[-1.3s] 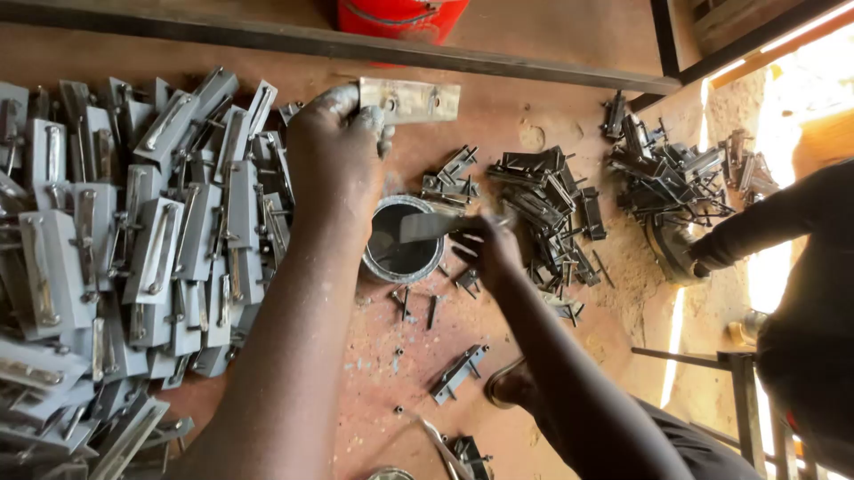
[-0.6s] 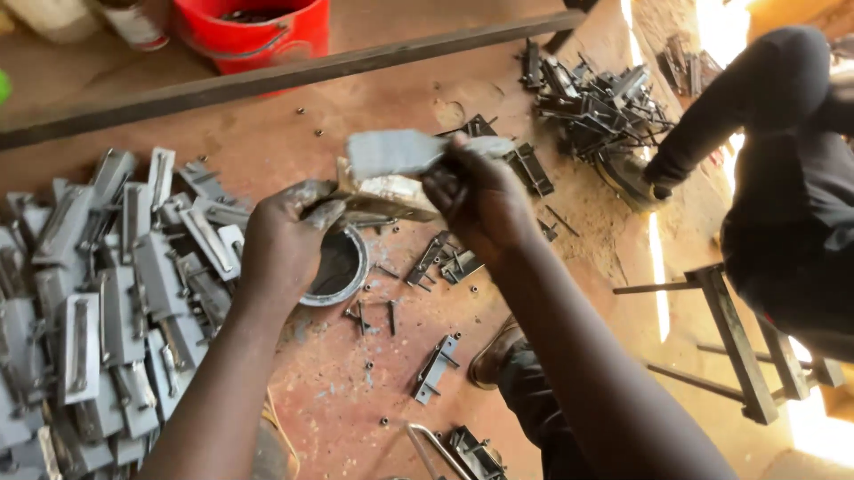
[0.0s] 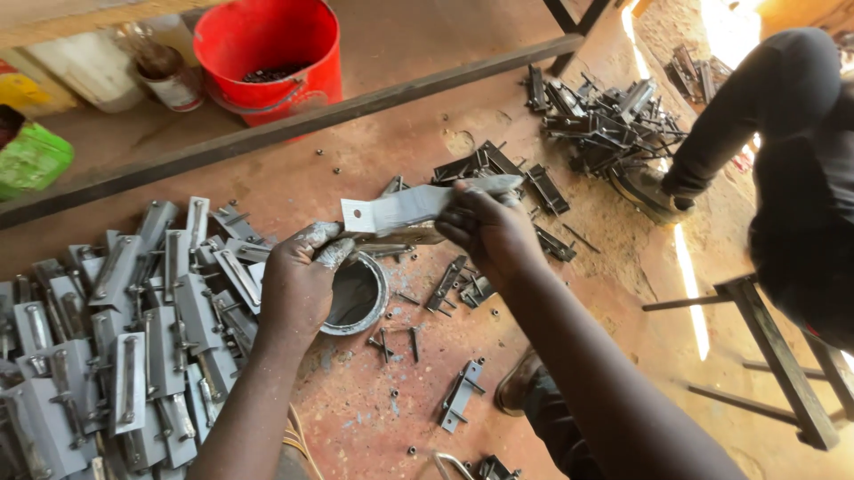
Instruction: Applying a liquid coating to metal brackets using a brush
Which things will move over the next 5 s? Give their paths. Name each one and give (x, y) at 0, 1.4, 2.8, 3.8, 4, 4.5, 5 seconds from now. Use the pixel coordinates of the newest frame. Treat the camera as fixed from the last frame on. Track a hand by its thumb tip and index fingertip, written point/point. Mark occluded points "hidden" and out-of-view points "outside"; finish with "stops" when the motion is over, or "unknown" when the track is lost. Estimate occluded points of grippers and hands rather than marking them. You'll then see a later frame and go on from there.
flat paintbrush: (443, 199) (465, 174) (433, 198) (442, 207) (382, 232) (466, 193) (450, 186)
metal angle bracket with holes: (387, 221) (351, 214) (347, 260) (342, 249) (350, 268) (337, 250) (329, 242)
left hand: (358, 235)/(360, 229) (295, 239)/(299, 223) (296, 262)/(302, 266) (289, 260)/(292, 250) (323, 285)/(333, 273) (274, 255)/(285, 253) (265, 257)/(270, 254)
right hand: (456, 186)/(465, 191) (481, 154)/(487, 159) (441, 182)/(447, 185) (439, 201)/(449, 203) (376, 231)/(386, 226) (460, 185)/(464, 183) (452, 170)/(456, 171)

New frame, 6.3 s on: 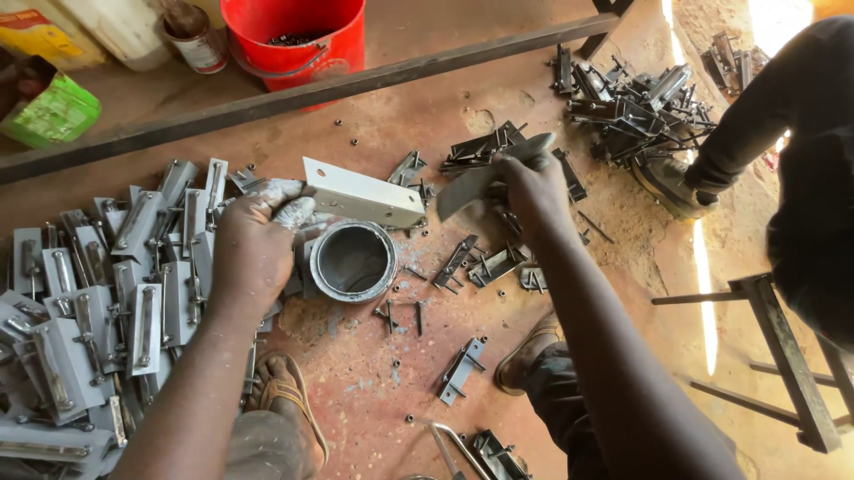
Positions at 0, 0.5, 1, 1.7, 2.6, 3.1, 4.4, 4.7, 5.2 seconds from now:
flat paintbrush: (494, 172) (486, 166) (472, 167) (443, 173) (423, 173) (457, 155) (389, 209) (389, 206) (404, 188)
metal angle bracket with holes: (363, 195) (294, 248) (336, 227) (335, 226) (328, 202) (324, 199) (347, 224) (353, 220) (355, 213)
left hand: (313, 202)/(320, 192) (265, 238)/(282, 225) (316, 236)/(318, 228) (280, 241)/(285, 225) (281, 201)/(281, 188) (250, 202)/(258, 188) (319, 216)/(322, 212) (319, 216)/(319, 215) (312, 211)/(314, 210)
right hand: (495, 157)/(498, 159) (489, 149)/(495, 154) (468, 152)/(476, 158) (445, 162)/(448, 164) (427, 166)/(430, 160) (465, 148)/(468, 151) (395, 183)/(406, 200) (391, 182)/(401, 198) (401, 167)/(414, 180)

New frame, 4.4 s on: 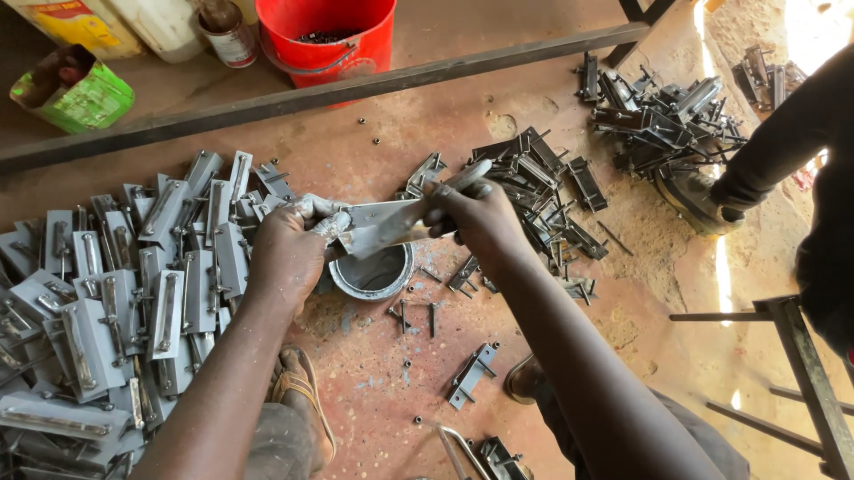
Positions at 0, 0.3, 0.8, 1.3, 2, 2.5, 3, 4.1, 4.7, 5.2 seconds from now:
flat paintbrush: (416, 211) (417, 207) (433, 191) (421, 203) (433, 206) (410, 201) (459, 195) (410, 204) (405, 183) (494, 173)
metal angle bracket with holes: (374, 223) (379, 220) (381, 213) (376, 210) (362, 209) (376, 231) (343, 203) (365, 222) (374, 222) (356, 226)
left hand: (347, 214)/(349, 210) (347, 213)/(347, 213) (340, 208)/(341, 207) (331, 206)/(335, 206) (307, 193)/(310, 189) (318, 204)/(323, 205) (276, 181)/(276, 176) (320, 199)/(322, 198) (312, 195)/(317, 196) (300, 218)/(318, 207)
right hand: (424, 185)/(433, 202) (421, 183)/(429, 199) (433, 169)/(444, 183) (422, 190)/(423, 200) (442, 188)/(441, 202) (413, 192)/(407, 188) (465, 180)/(467, 185) (420, 190)/(419, 204) (405, 171)/(407, 176) (499, 164)/(498, 179)

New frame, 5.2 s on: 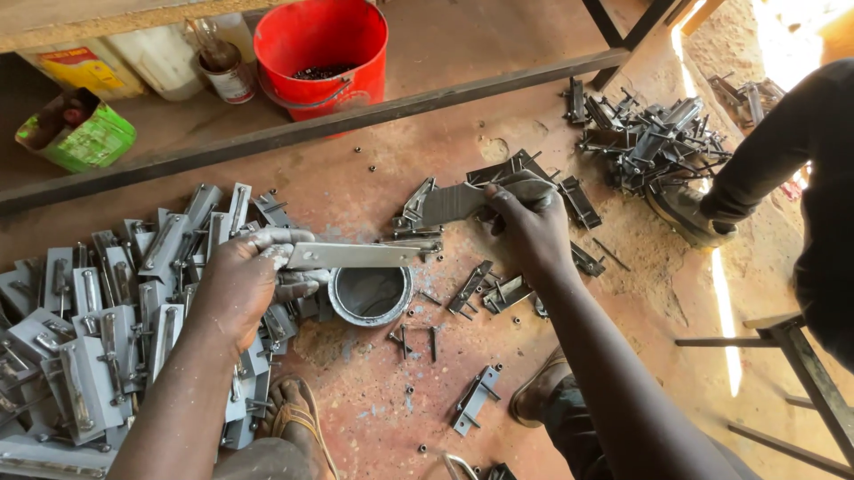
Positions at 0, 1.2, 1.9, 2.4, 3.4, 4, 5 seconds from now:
flat paintbrush: (483, 197) (421, 222) (426, 238) (460, 291) (437, 308) (488, 281) (453, 274)
metal angle bracket with holes: (350, 255) (378, 275) (341, 246) (328, 238) (362, 239) (371, 248) (376, 246)
metal bar with two bolts: (418, 333) (418, 333) (418, 333) (418, 333) (428, 302) (441, 252) (410, 245)
left hand: (295, 249)/(312, 237) (344, 253)/(342, 239) (287, 239)/(290, 223) (281, 232)/(282, 213) (328, 222)/(332, 221) (330, 223)/(335, 218) (329, 220)/(332, 213)
right hand: (487, 189)/(487, 203) (432, 212)/(428, 219) (431, 230)/(429, 236) (449, 275)/(456, 283) (444, 311)/(447, 307) (446, 245)/(445, 236) (412, 247)/(413, 239)

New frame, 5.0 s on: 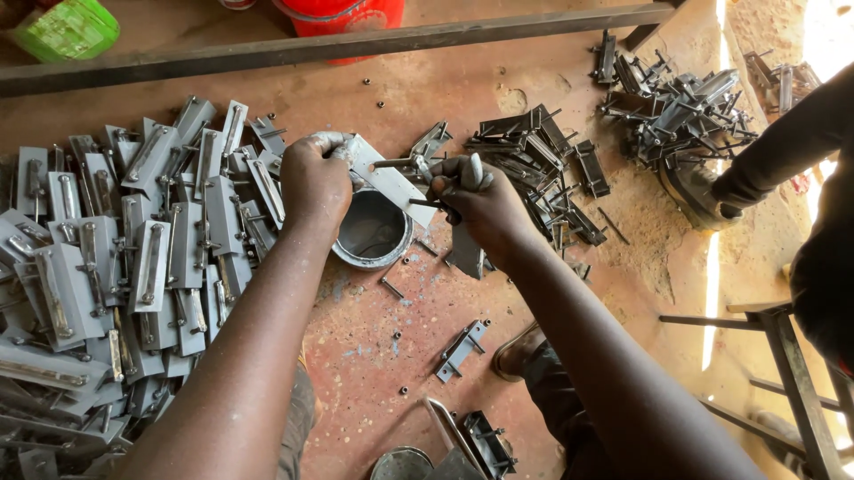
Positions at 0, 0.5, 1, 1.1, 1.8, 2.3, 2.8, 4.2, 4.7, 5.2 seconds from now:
flat paintbrush: (470, 217) (463, 220) (458, 220) (458, 220) (461, 233) (452, 234) (465, 184) (462, 215) (454, 243) (436, 251)
metal angle bracket with holes: (390, 180) (385, 181) (382, 181) (381, 180) (394, 197) (393, 195) (411, 184) (410, 253) (416, 163) (399, 177)
metal bar with two bolts: (430, 180) (419, 183) (411, 185) (411, 184) (426, 195) (413, 192) (417, 189) (394, 244) (434, 164) (407, 198)
left hand: (343, 143)/(346, 137) (335, 145)/(340, 138) (332, 145)/(336, 140) (333, 142)/(338, 138) (348, 155)/(350, 152) (360, 154)/(361, 152) (373, 145)/(376, 142) (414, 204)/(428, 204) (401, 218)/(410, 234) (421, 172)/(430, 208)
right hand: (430, 183)/(431, 175) (426, 187)/(423, 178) (416, 195)/(412, 185) (417, 191)/(415, 184) (413, 180)/(413, 185) (399, 192)/(406, 185) (410, 200)/(452, 155) (434, 240)/(431, 234) (430, 184)/(432, 190) (400, 194)/(400, 194)

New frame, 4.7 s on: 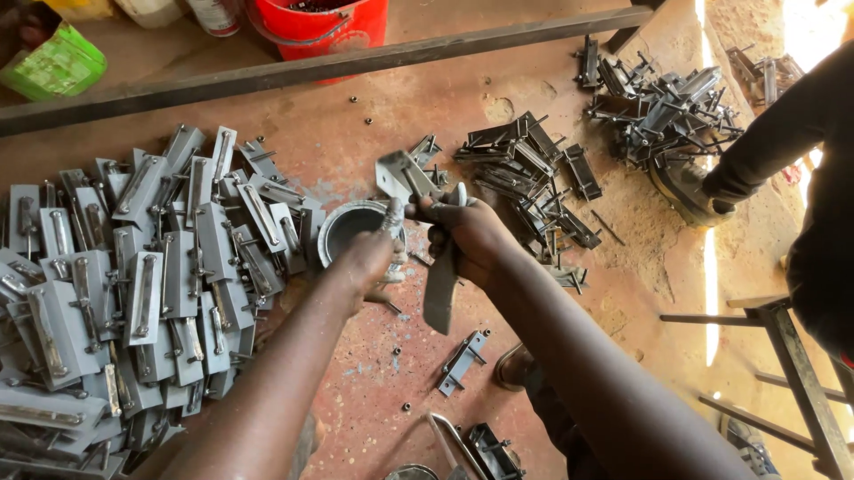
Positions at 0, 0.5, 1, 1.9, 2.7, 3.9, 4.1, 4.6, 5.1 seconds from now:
flat paintbrush: (446, 260) (427, 270) (433, 272) (439, 180) (728, 84) (436, 189) (407, 203) (399, 220) (408, 208)
metal angle bracket with holes: (403, 183) (387, 198) (386, 194) (348, 206) (329, 230) (346, 238) stops
metal bar with two bolts: (420, 183) (395, 218) (387, 231) (363, 200) (340, 233) (355, 242) hidden hidden hidden
left hand: (392, 237)/(402, 252) (407, 192)/(419, 226) (397, 208)/(399, 230) (339, 209)/(322, 232) (330, 211)/(293, 238) (342, 224)/(296, 245) (330, 251)/(278, 253) (357, 229)/(309, 239) (342, 232)/(294, 243)
right hand: (418, 202)/(421, 208) (388, 214)/(389, 214) (384, 224)/(383, 216) (433, 173)/(440, 167) (588, 76)/(596, 68) (434, 140)/(432, 180) (402, 180)/(415, 198) (403, 193)/(413, 200) (403, 189)/(412, 198)

